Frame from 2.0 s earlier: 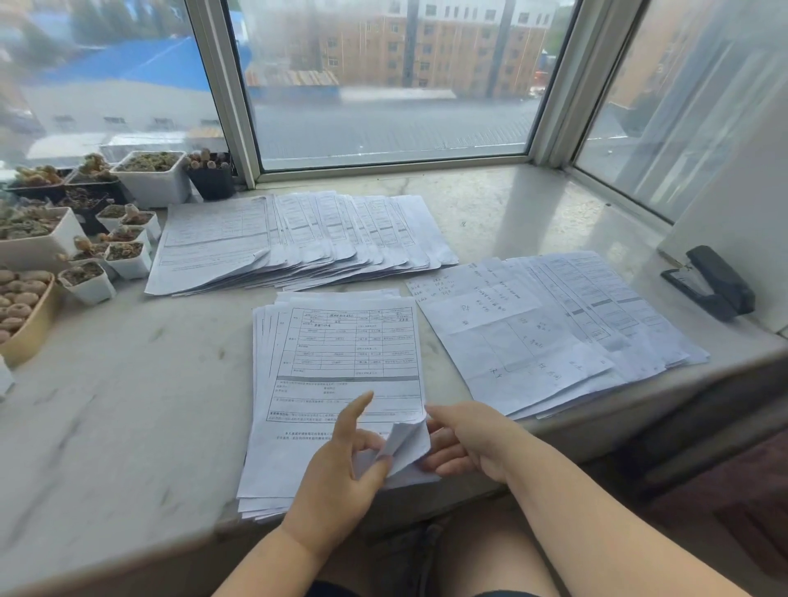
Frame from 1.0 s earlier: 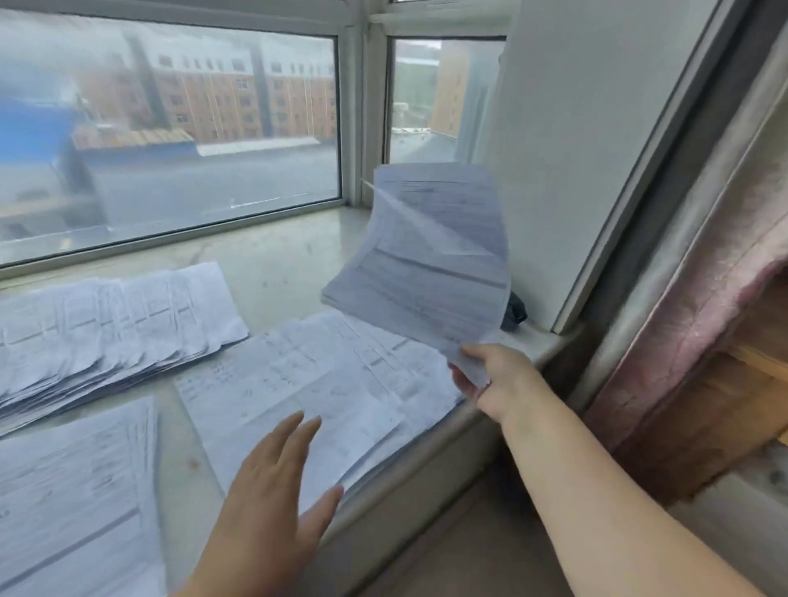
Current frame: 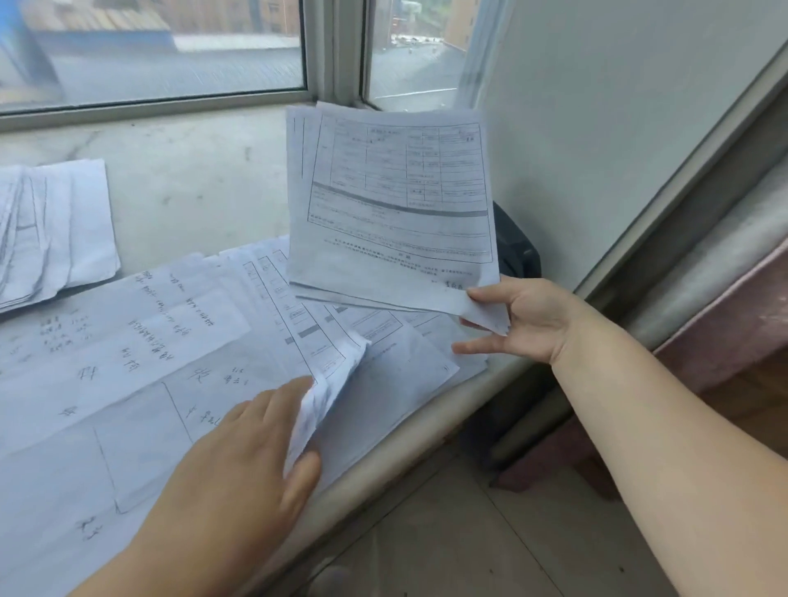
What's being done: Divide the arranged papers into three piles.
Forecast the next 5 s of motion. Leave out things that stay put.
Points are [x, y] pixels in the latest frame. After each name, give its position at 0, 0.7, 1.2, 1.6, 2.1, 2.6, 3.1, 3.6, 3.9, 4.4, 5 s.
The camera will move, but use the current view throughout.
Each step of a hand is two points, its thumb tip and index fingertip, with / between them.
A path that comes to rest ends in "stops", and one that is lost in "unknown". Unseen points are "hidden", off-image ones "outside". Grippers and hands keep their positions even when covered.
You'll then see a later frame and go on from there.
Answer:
small bunch of printed forms: [394, 209] [362, 207] [361, 210] [369, 214] [377, 219] [372, 196] [373, 202] [451, 143] [355, 280] [374, 295] hidden
fanned paper pile with handwritten cover sheet: [209, 394] [198, 405] [187, 406] [187, 393] [199, 392] [199, 390] [202, 390] [184, 393] [119, 416] [182, 384] [239, 367]
left hand: [312, 447]/[314, 391] [366, 474]/[333, 448] [430, 364]/[390, 356] [382, 360]/[364, 383] [401, 329]/[368, 376] [393, 334]/[369, 377] [417, 364]/[397, 336] [291, 361]/[311, 343] [214, 373]/[209, 350] [379, 419]/[371, 357] outside
right hand: [463, 294]/[443, 275] [431, 295]/[409, 280] [425, 298]/[401, 285] [425, 303]/[411, 291] [429, 302]/[416, 290] [429, 294]/[417, 279] [430, 292]/[414, 278] [489, 252]/[487, 229] [461, 309]/[437, 297] [417, 340]/[407, 333] outside

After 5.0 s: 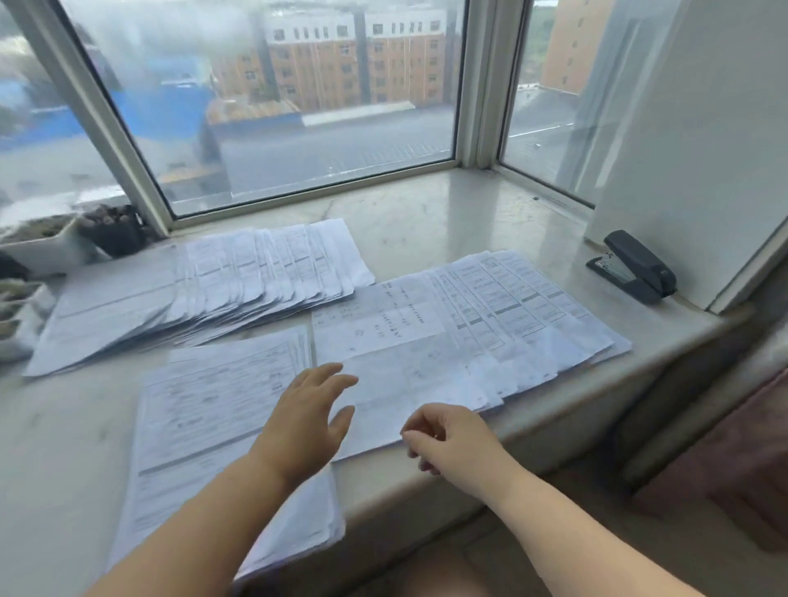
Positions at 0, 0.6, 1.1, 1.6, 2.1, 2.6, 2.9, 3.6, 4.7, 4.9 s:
single filled-in form: [215, 437] [215, 437] [209, 468] [208, 466] [283, 356] [373, 178] [328, 200] [307, 239] [274, 244] [271, 244]
thick fanned pile of printed forms: [209, 289] [209, 289] [209, 289] [209, 289] [209, 289] [209, 289] [209, 289] [203, 235] [194, 234] [193, 244]
left hand: [351, 407]/[357, 377] [264, 571]/[271, 520] [229, 520]/[224, 463] [260, 557]/[270, 522] [202, 495]/[211, 505] [236, 306]/[239, 295] [287, 298]/[278, 287] [270, 296]/[262, 266] [288, 297]/[274, 284] [257, 304]/[261, 290]
right hand: [408, 435]/[405, 443] [345, 503]/[346, 501] [304, 554]/[311, 489] [330, 517]/[312, 503] [339, 404]/[314, 394] [386, 228]/[374, 210] [336, 249]/[333, 245] [325, 267]/[319, 261] [293, 263]/[282, 259] [292, 259]/[283, 256]

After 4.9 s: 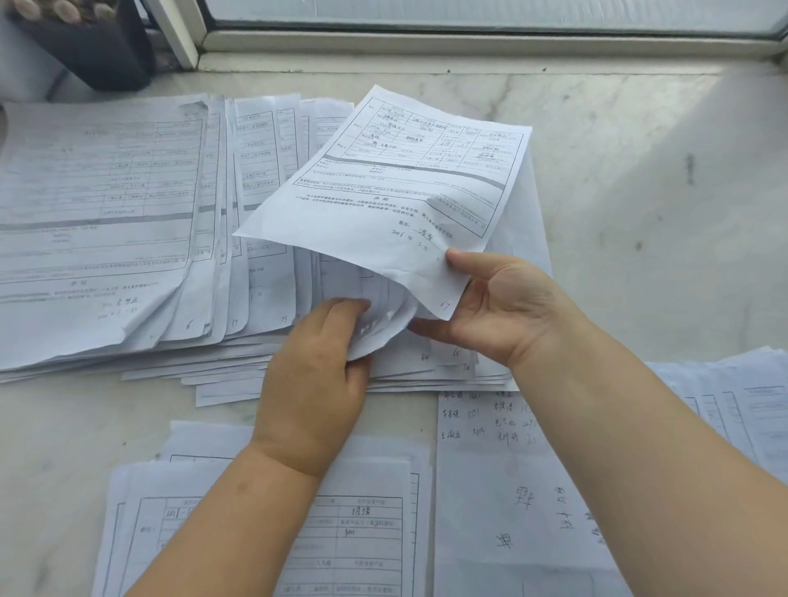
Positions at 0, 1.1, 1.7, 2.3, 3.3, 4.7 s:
single filled-in form: [400, 197] [440, 192] [413, 230] [456, 255] hidden hidden
thin set of sparsely filled forms: [339, 542] [339, 542] [339, 542] [339, 542] [339, 542] [296, 536]
thick fanned pile of printed forms: [240, 240] [234, 238] [229, 228] [264, 243] outside outside
left hand: [351, 349]/[363, 310] [318, 336]/[308, 277] [242, 308]/[248, 294] [293, 367]/[335, 305] outside outside
right hand: [438, 262]/[420, 242] [502, 256]/[488, 228] [505, 313]/[477, 297] [485, 325]/[467, 307] outside outside

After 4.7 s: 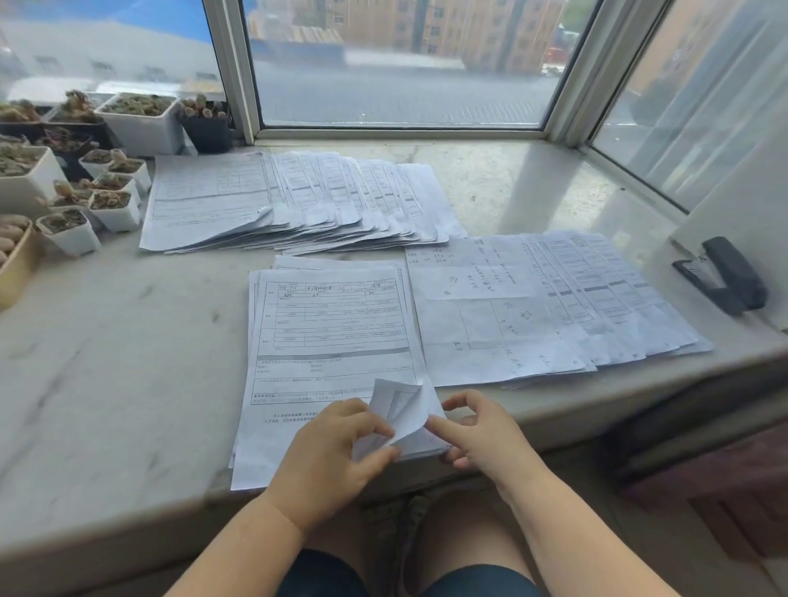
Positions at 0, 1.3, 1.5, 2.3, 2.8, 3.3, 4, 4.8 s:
thin set of sparsely filled forms: [332, 363] [332, 364] [332, 362] [332, 357] [322, 360] [409, 240] [579, 121] [615, 196]
thin set of printed table forms: hidden hidden hidden hidden hidden hidden [637, 206] [658, 218]
left hand: [400, 449]/[394, 440] [391, 438]/[387, 425] [397, 448]/[385, 425] [370, 415]/[371, 387] unknown
right hand: [420, 420]/[437, 409] [424, 425]/[418, 391] [414, 419]/[422, 385] [409, 343]/[395, 391] [385, 372]/[392, 387] [486, 308]/[480, 320] [633, 166]/[603, 178] [665, 240]/[652, 242]

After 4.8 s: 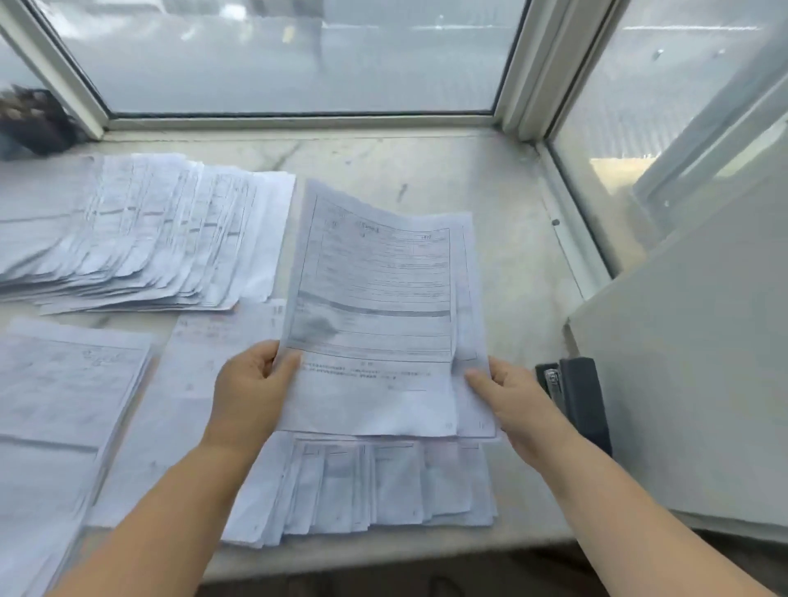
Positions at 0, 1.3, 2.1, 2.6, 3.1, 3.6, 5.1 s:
thin set of sparsely filled forms: [373, 314] [393, 347] stops
thin set of printed table forms: [472, 332] [361, 363] [420, 375] [418, 384] [399, 378] [399, 313] [380, 444]
fanned paper pile with handwritten cover sheet: [308, 462] [308, 462] [286, 416] [286, 419] [284, 424] [287, 416] [274, 425]
left hand: [304, 351]/[306, 359] [333, 540]/[328, 496] [353, 531]/[345, 496] [337, 510]/[339, 492] [336, 507]/[343, 454] [317, 509]/[336, 458] [309, 482]/[323, 436]
right hand: [466, 369]/[449, 368] [398, 408]/[390, 402] [451, 422]/[442, 417] [453, 433]/[445, 421] [435, 423]/[427, 416] [422, 360]/[411, 351] [401, 433]/[427, 457]

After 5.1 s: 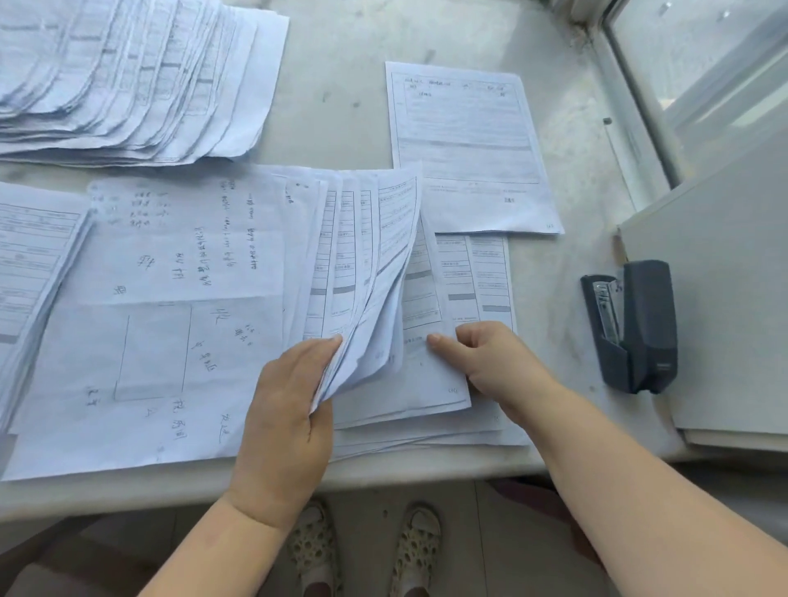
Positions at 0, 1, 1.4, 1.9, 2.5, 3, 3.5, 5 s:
thin set of sparsely filled forms: [468, 148] [482, 141] [498, 126] [610, 186] [523, 239] [527, 237] [529, 217] [744, 274]
thin set of printed table forms: [419, 338] [505, 316] [505, 316] [505, 316] hidden hidden hidden hidden
fanned paper pile with handwritten cover sheet: [265, 320] [290, 305] [290, 305] [290, 305] [283, 310] [285, 308] [286, 310] [278, 310]
left hand: [313, 387]/[332, 333] [468, 239]/[457, 190] [469, 245]/[456, 189] [490, 431]/[475, 399] [491, 417]/[472, 397] [458, 386]/[459, 372] [454, 387]/[447, 401] [345, 396]/[321, 381]
right hand: [427, 339]/[463, 365] [566, 223]/[552, 222] [566, 185]/[558, 183] [590, 309]/[602, 294] [531, 348]/[533, 331] [531, 348]/[535, 331] [541, 336]/[547, 318] [750, 398]/[745, 396]

